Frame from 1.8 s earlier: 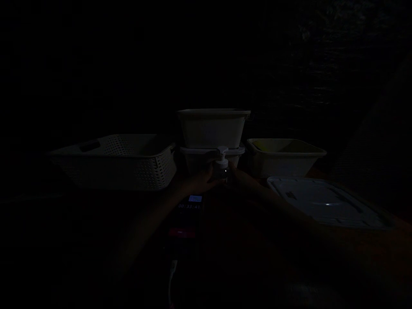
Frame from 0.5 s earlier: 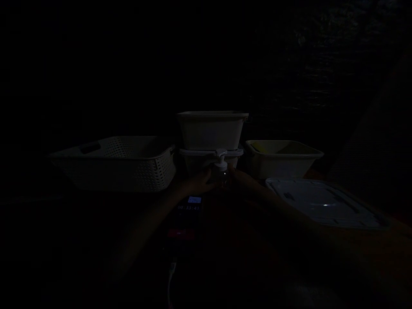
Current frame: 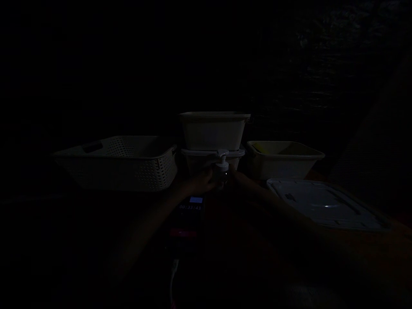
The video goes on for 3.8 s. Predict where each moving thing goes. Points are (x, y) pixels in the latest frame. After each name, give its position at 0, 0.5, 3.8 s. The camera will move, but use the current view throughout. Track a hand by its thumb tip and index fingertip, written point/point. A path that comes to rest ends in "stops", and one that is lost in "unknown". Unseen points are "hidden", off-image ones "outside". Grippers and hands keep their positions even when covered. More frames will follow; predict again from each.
left hand: (220, 183)/(221, 168) (220, 184)/(221, 172) (219, 193)/(221, 172)

